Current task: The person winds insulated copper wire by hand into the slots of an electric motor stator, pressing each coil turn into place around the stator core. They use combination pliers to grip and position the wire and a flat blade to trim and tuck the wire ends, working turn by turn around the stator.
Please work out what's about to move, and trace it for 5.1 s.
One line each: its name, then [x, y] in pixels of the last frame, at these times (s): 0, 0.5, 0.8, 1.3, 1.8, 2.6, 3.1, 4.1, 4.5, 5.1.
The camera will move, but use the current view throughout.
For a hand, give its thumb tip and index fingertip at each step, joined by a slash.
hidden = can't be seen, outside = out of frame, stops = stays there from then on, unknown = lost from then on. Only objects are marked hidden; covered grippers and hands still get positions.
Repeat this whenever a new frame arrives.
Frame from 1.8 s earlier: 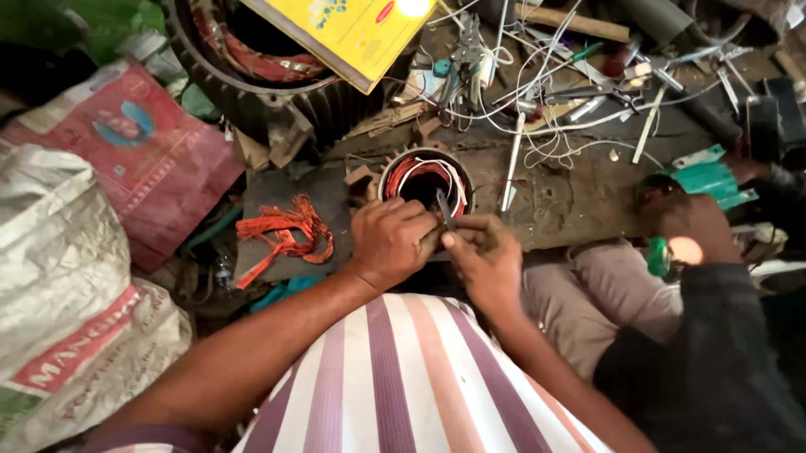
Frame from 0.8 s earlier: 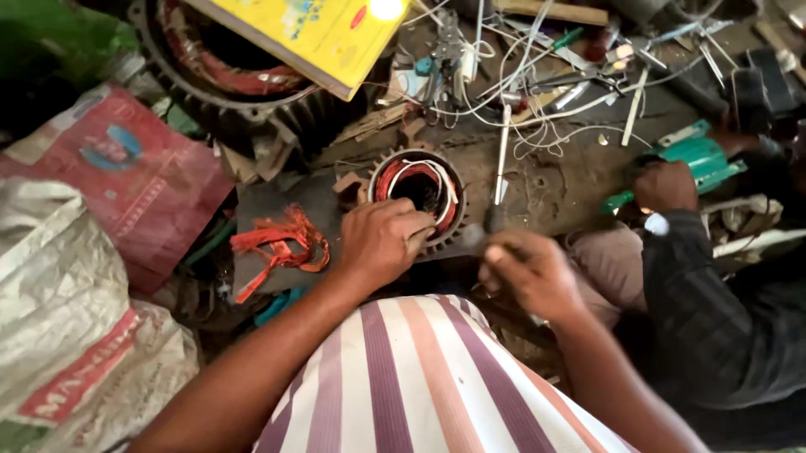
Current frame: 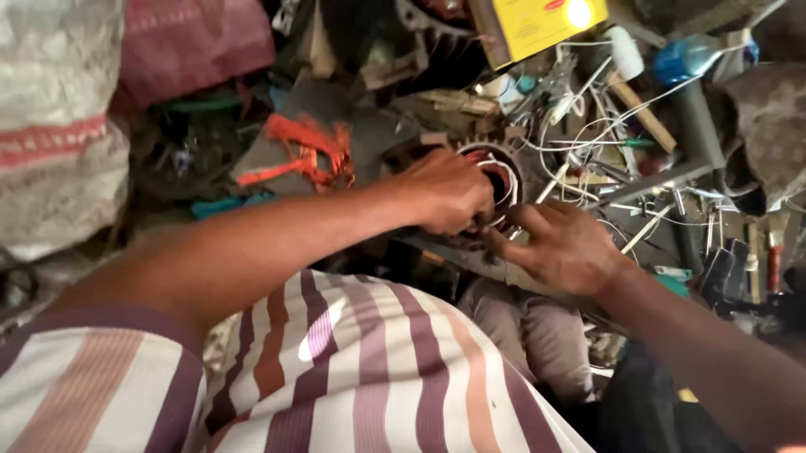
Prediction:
flat steel blade: [611, 199] [591, 257] [614, 209] [568, 268] [491, 260] [500, 269] [618, 328] [531, 300] [555, 302] [543, 299]
thin copper lead wire end: [494, 223] [488, 229] [489, 227] [487, 229] [483, 226] [484, 230] [505, 243] [487, 256] [492, 262] [495, 269]
left hand: [464, 221]/[476, 221] [467, 218]/[489, 218] [460, 221]/[470, 220] [465, 226]/[481, 221] [466, 230]/[471, 227] [471, 234]/[472, 230] [503, 265]/[491, 240] [470, 259]/[471, 269] [479, 266]/[478, 273] [499, 281]/[499, 282]
right hand: [521, 259]/[485, 237] [500, 297]/[486, 279] [525, 257]/[498, 227] [507, 297]/[492, 268] [476, 258]/[512, 224] [477, 256]/[511, 238] [639, 302]/[659, 276] [535, 300]/[527, 293] [549, 311]/[549, 295] [518, 297]/[532, 286]

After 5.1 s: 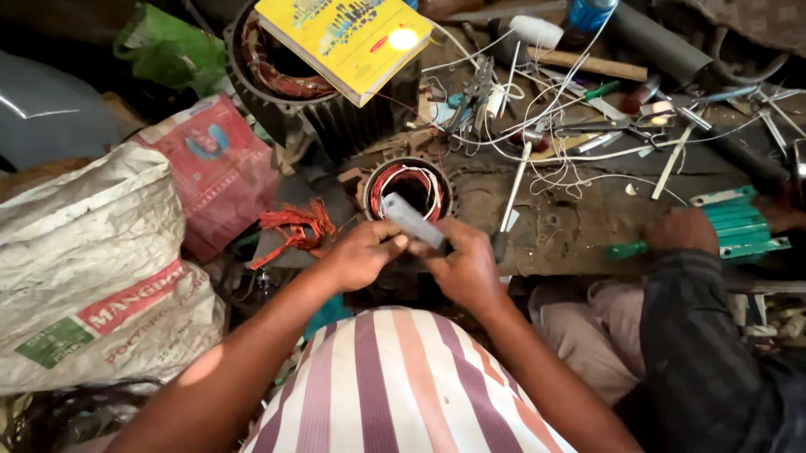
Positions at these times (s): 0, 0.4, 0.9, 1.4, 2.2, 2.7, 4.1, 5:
flat steel blade: [441, 242] [464, 230] [444, 218] [428, 220] [493, 223] [429, 241] [429, 223] [500, 196]
thin copper lead wire end: [405, 237] [399, 213] [409, 207] [408, 223] [415, 220] [421, 223] hidden [412, 220]
left hand: [409, 244]/[421, 248] [385, 206]/[391, 192] [402, 218]/[403, 212] [404, 231]/[406, 223] [411, 209]/[408, 211] [404, 229]/[420, 218] [414, 225]/[417, 217] [402, 207]/[401, 208]
right hand: [414, 248]/[425, 234] [435, 229]/[439, 227] [437, 217]/[435, 216] [414, 234]/[422, 212] [482, 231]/[492, 220] [433, 250]/[434, 231] [420, 225]/[427, 199] [493, 200]/[504, 169]

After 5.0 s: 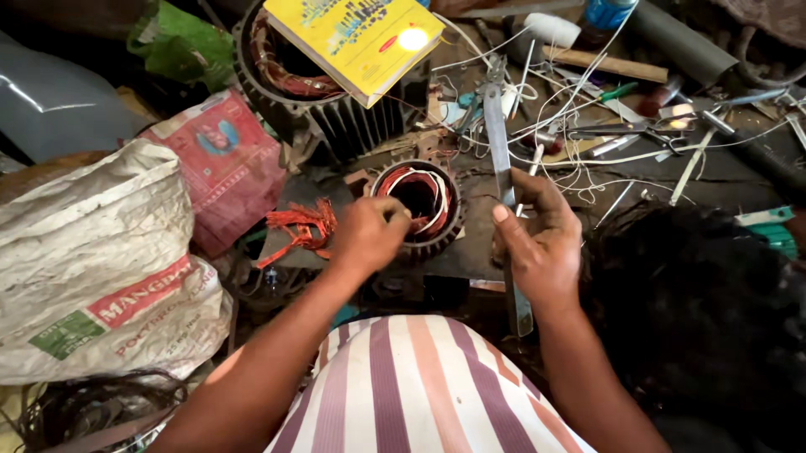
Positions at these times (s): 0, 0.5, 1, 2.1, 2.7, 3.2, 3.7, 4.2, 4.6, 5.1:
flat steel blade: [508, 205] [487, 230] [515, 215] [529, 131] [502, 162] stops
thin copper lead wire end: [414, 228] [410, 227] [405, 241] [419, 230] [430, 231] [430, 258] [427, 248] [433, 248] stops
left hand: [404, 214]/[404, 214] [385, 214]/[403, 225] [389, 243]/[396, 243] [397, 242]/[403, 222] [412, 234]/[429, 229] [419, 241]/[420, 236] [419, 242]/[417, 239] [406, 238]/[419, 238] [420, 240]/[419, 238] [417, 240]/[418, 238]
right hand: [498, 212]/[511, 179] [487, 228]/[492, 199] [512, 217]/[527, 182] [512, 135]/[542, 108] [455, 240]/[440, 213] [436, 259]/[441, 248] [436, 247]/[438, 251] [448, 248]/[441, 255] [447, 246]/[455, 247] [446, 244]/[452, 244]

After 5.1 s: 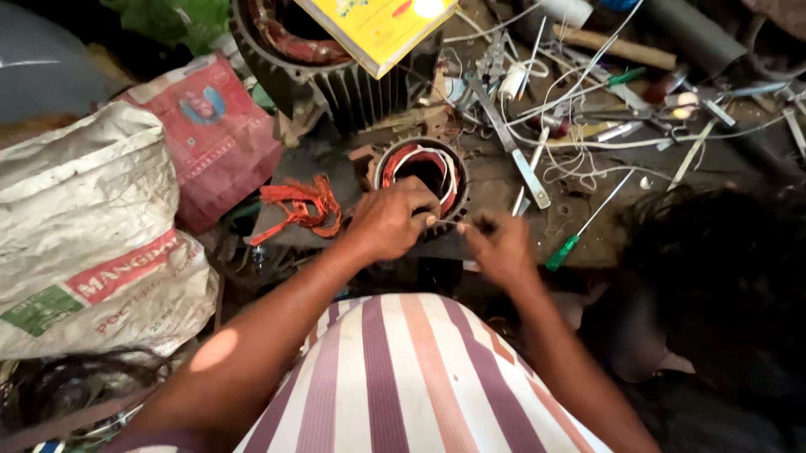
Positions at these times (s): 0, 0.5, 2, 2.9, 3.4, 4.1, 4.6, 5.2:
thin copper lead wire end: [447, 223] [451, 221] [414, 207] [433, 225] [436, 223] [435, 228] [426, 228] [426, 219]
left hand: [432, 219]/[432, 217] [431, 217]/[430, 214] [399, 204]/[410, 201] [427, 222]/[430, 217] [431, 222]/[433, 218] [428, 229]/[429, 224] [425, 228]/[426, 223] [421, 226]/[423, 218]
right hand: [459, 224]/[464, 225] [467, 227]/[474, 236] [423, 224]/[419, 211] [438, 229]/[440, 232] [443, 237]/[439, 227] [447, 226]/[429, 248] [428, 231]/[426, 229] [429, 242]/[429, 228]

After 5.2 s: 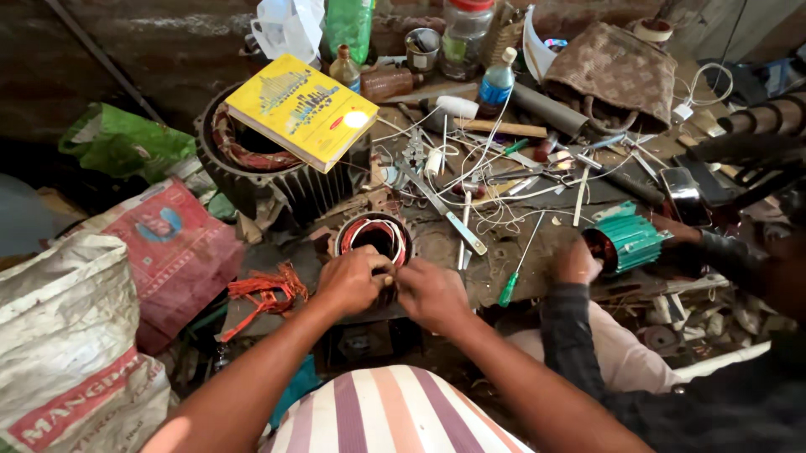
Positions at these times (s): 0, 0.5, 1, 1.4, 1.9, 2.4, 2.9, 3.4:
thin copper lead wire end: [390, 273] [404, 282] [395, 281] [392, 280] [398, 278] [397, 282] [395, 278] [391, 276]
right hand: [397, 291]/[395, 280] [424, 287]/[428, 286] [406, 276]/[397, 291] [397, 285]/[396, 279] [404, 288]/[410, 283] [408, 286]/[394, 299] [402, 278]/[401, 286] [401, 285]/[396, 279]

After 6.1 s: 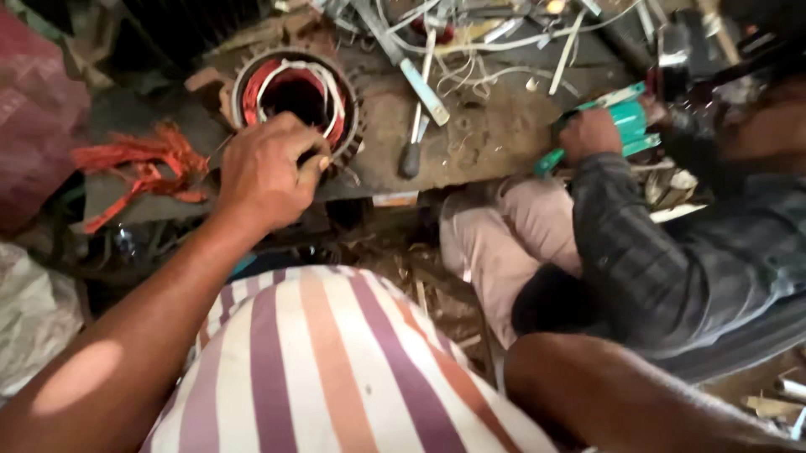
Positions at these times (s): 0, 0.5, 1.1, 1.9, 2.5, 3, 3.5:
thin copper lead wire end: [340, 169] [343, 161] [324, 148] [336, 146] [331, 151] [334, 148] [341, 149]
left hand: [325, 162]/[322, 157] [329, 156]/[322, 148] [315, 143]/[312, 139] [320, 144]/[316, 137] [326, 151]/[324, 143] stops
right hand: outside [456, 249]/[436, 220] [331, 156]/[337, 147] [369, 152]/[350, 177] [342, 161]/[346, 156] [348, 170]/[348, 162] [361, 148]/[347, 169]

